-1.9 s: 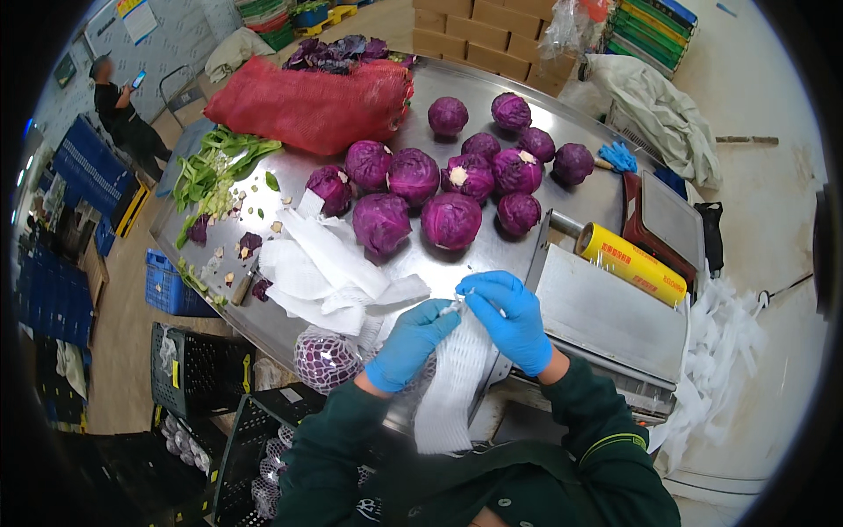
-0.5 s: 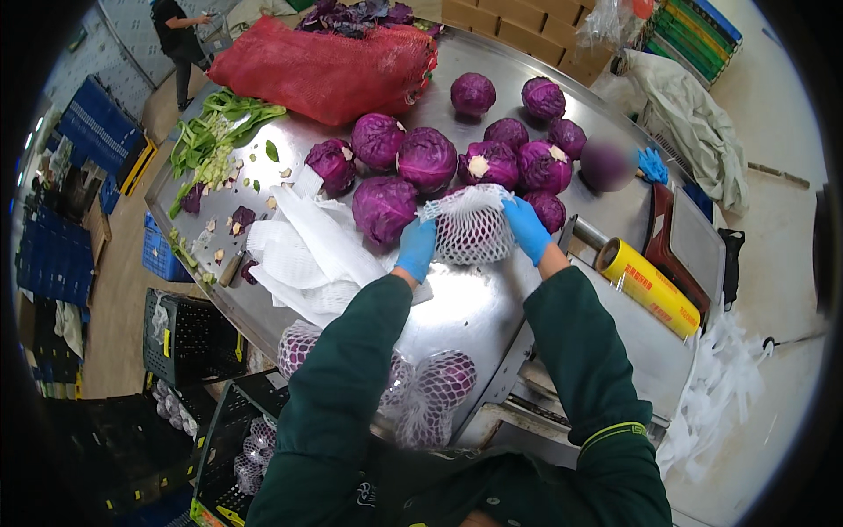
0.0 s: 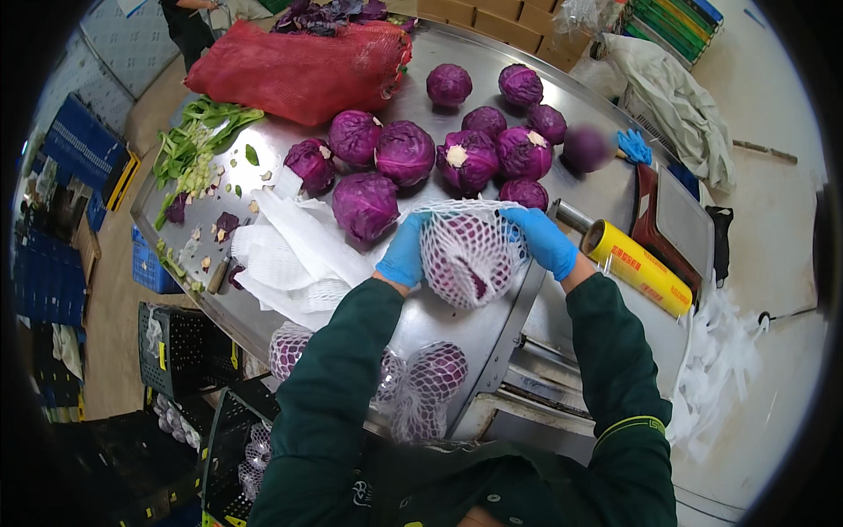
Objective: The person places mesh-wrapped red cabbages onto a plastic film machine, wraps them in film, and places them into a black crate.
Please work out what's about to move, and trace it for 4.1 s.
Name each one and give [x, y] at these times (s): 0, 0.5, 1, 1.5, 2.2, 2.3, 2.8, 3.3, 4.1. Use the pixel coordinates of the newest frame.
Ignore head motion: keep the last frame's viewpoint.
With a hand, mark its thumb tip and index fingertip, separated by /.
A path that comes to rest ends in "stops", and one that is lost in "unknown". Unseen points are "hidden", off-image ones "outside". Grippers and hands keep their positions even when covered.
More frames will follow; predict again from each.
red cabbage: [468, 253] [469, 307] [403, 267] stops
red cabbage: [365, 206] [365, 206] [365, 206] [365, 206] [382, 201] [384, 206] [388, 196] [486, 225] [511, 273]
white foam net sleeve: [468, 253] [472, 309] [403, 267] stops
white foam net sleeve: hidden hidden hidden [437, 344] [383, 183] [388, 193] [385, 192] [485, 225] [507, 272]
left hand: [428, 213]/[455, 211] [433, 271]/[430, 261] [408, 260]/[408, 235] [416, 277]/[431, 270] [334, 171]/[339, 186] [338, 183]/[346, 195] [314, 161]/[341, 149] [445, 178]/[473, 174] [412, 237]/[422, 216]
right hand: [508, 211]/[494, 216] [462, 275]/[455, 272] [463, 256]/[456, 217] [448, 234]/[441, 237] [407, 167]/[417, 171] [402, 172]/[410, 181] [436, 151]/[427, 139] [542, 171]/[527, 166] [478, 250]/[480, 246]

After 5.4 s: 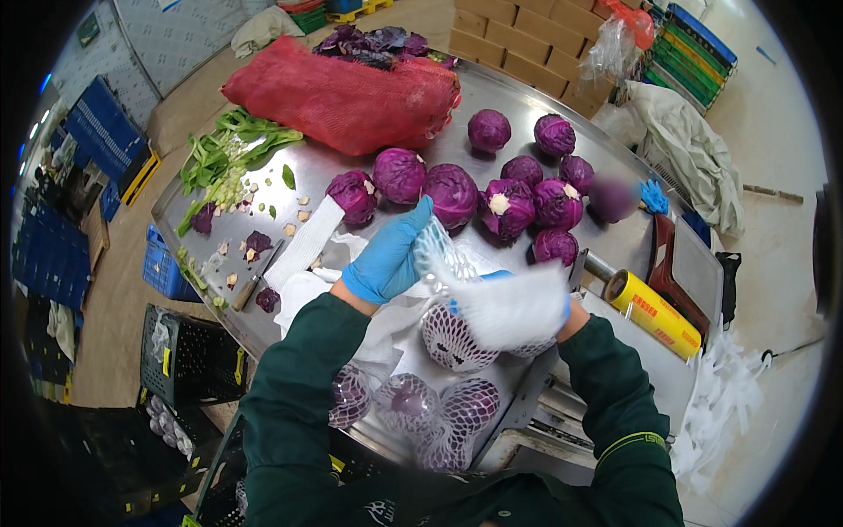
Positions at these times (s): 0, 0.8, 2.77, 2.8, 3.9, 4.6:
red cabbage: [449, 195] [441, 207] [461, 262] stops
red cabbage: [399, 175] [399, 175] hidden hidden [340, 200] [502, 376]
white foam net sleeve: [490, 292] [441, 206] [462, 262] stops
white foam net sleeve: hidden hidden [301, 299] [287, 297] [330, 186] [502, 382]
left hand: [425, 215]/[441, 227] [403, 199]/[417, 197] [313, 206]/[325, 207] [292, 196]/[310, 199] [309, 170]/[326, 162] [478, 316]/[474, 303]
right hand: [501, 244]/[484, 243] [453, 165]/[462, 170] [333, 171]/[331, 172] [325, 189]/[324, 192] [379, 167]/[381, 168] [523, 343]/[507, 339]

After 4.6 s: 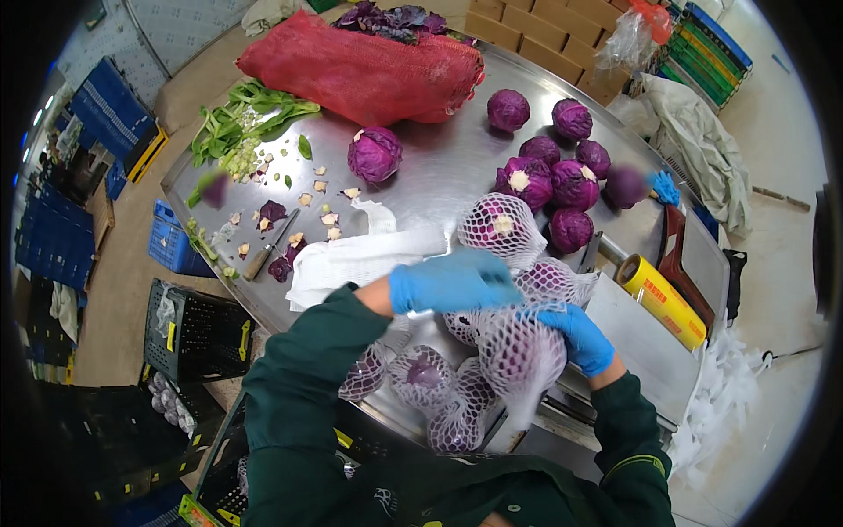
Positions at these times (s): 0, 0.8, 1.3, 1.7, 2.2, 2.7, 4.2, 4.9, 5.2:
red cabbage: [374, 154] [374, 154] [374, 154] [374, 154] [375, 160] [410, 139] [524, 258] stops
white foam net sleeve: hidden [402, 221] [389, 218] [363, 174] [369, 153] [400, 130] [523, 259] stops
white foam net sleeve: hidden hidden hidden hidden hidden hidden [547, 252] [594, 180] [545, 162]
left hand: [503, 285]/[497, 273] [415, 173]/[421, 128] [399, 174]/[407, 157] [338, 119]/[361, 125] [348, 140]/[352, 159] [353, 107]/[392, 102] [539, 160]/[555, 90] [551, 84]/[571, 117] [516, 128]/[497, 128]
right hand: [542, 317]/[526, 312] [437, 185]/[428, 145] [419, 152]/[411, 132] [414, 141]/[407, 152] [406, 123]/[417, 130] [439, 89]/[433, 102] [549, 164]/[538, 142] [608, 159]/[584, 158] [568, 175]/[558, 175]

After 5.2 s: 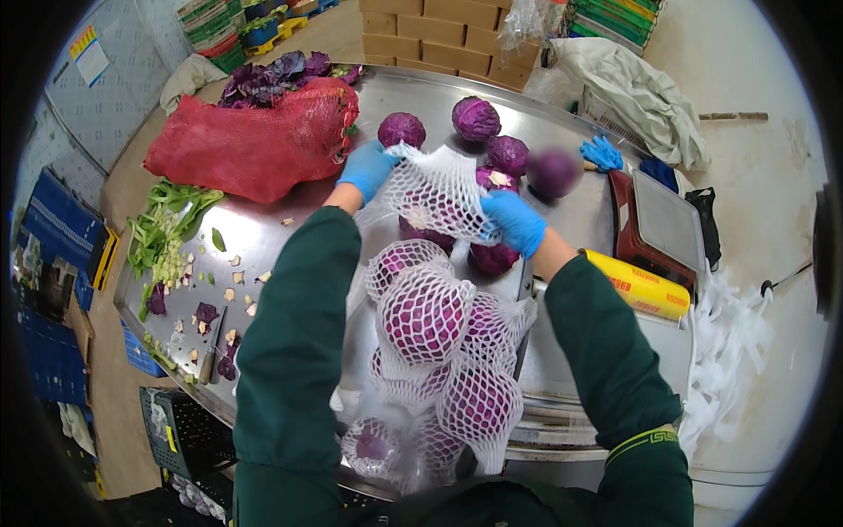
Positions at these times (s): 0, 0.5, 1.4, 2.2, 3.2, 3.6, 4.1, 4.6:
red cabbage: [428, 221] [441, 211] [595, 435] [636, 370] [662, 385] [662, 385] [635, 401] [593, 471]
white foam net sleeve: [432, 192] [440, 202] [617, 468] [648, 382] [669, 396] [669, 396] [642, 406] [596, 478]
left hand: [401, 157]/[385, 163] [397, 174]/[409, 179] [563, 365]/[582, 349] [642, 311]/[632, 302] [570, 496]/[567, 492] [624, 333]/[656, 313] [615, 441]/[618, 395] [582, 505]/[574, 476]
right hand: [470, 193]/[460, 195] [456, 188]/[466, 195] [626, 393]/[602, 369] [655, 348]/[644, 341] [665, 466]/[657, 466] [693, 336]/[702, 307] [645, 429]/[640, 400] [617, 481]/[607, 456]

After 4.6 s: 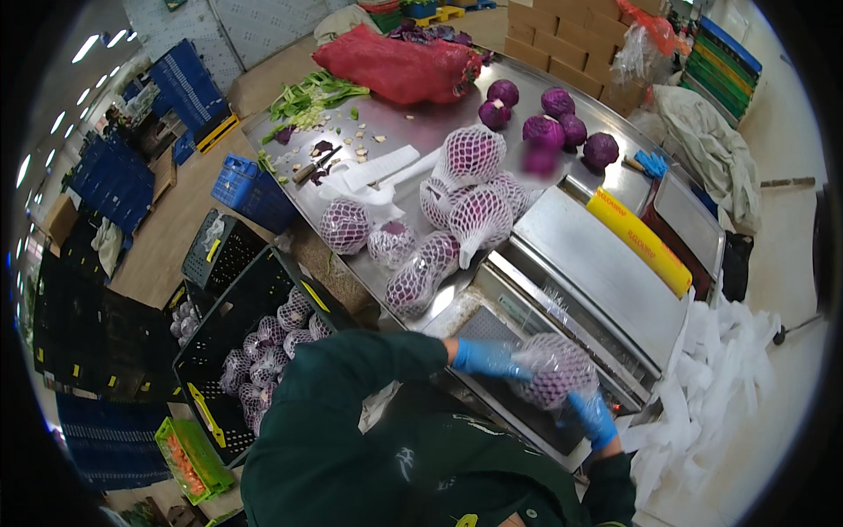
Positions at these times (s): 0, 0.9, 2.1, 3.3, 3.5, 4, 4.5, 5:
red cabbage: [473, 154] [473, 154] [473, 154] [473, 154] [473, 154] [478, 166] [566, 175] [607, 281]
red cabbage: [552, 370] [502, 424] [504, 427] [336, 187] [341, 189] [344, 177] stops
white foam net sleeve: [473, 154] [473, 154] [473, 154] [473, 154] [473, 154] [476, 169] [566, 175] [607, 281]
white foam net sleeve: [552, 370] [502, 424] [504, 427] [336, 187] [341, 188] [344, 177] stops
left hand: [528, 383]/[532, 369] [459, 374]/[450, 395] [515, 390]/[533, 392] [329, 171]/[328, 171] [327, 172]/[336, 175] [433, 152]/[434, 143] [555, 182]/[538, 134] [585, 277]/[580, 240]
right hand: [571, 401]/[571, 379] [567, 455]/[550, 468] [553, 375]/[538, 354] [530, 293]/[522, 299] [543, 256]/[539, 256] [501, 139]/[501, 145] [582, 161]/[587, 157] [644, 314]/[666, 304]

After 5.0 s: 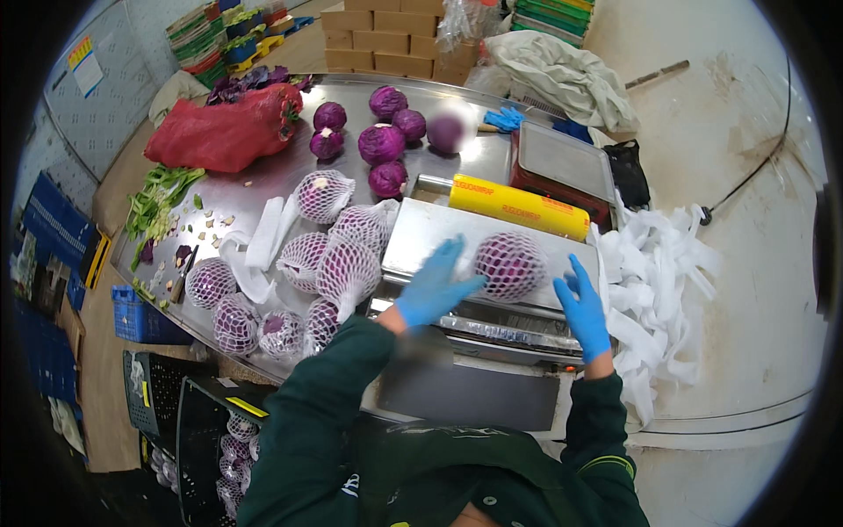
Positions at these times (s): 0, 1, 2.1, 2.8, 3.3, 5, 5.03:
red cabbage: [508, 265] [508, 265] [490, 382] [458, 445] [455, 443] [339, 414] [330, 410]
white foam net sleeve: [508, 265] [508, 265] [490, 382] [458, 445] [455, 443] [339, 414] [330, 410]
left hand: [484, 282]/[464, 245] [450, 222]/[482, 201] [461, 391]/[465, 391] [397, 413]/[422, 439] [427, 433]/[426, 443] [302, 408]/[333, 384] [293, 405]/[322, 380]
right hand: [562, 286]/[581, 263] [585, 244]/[579, 213] [515, 398]/[510, 390] [520, 454]/[518, 451] [506, 438]/[504, 450] [339, 404]/[317, 363] [329, 416]/[303, 367]

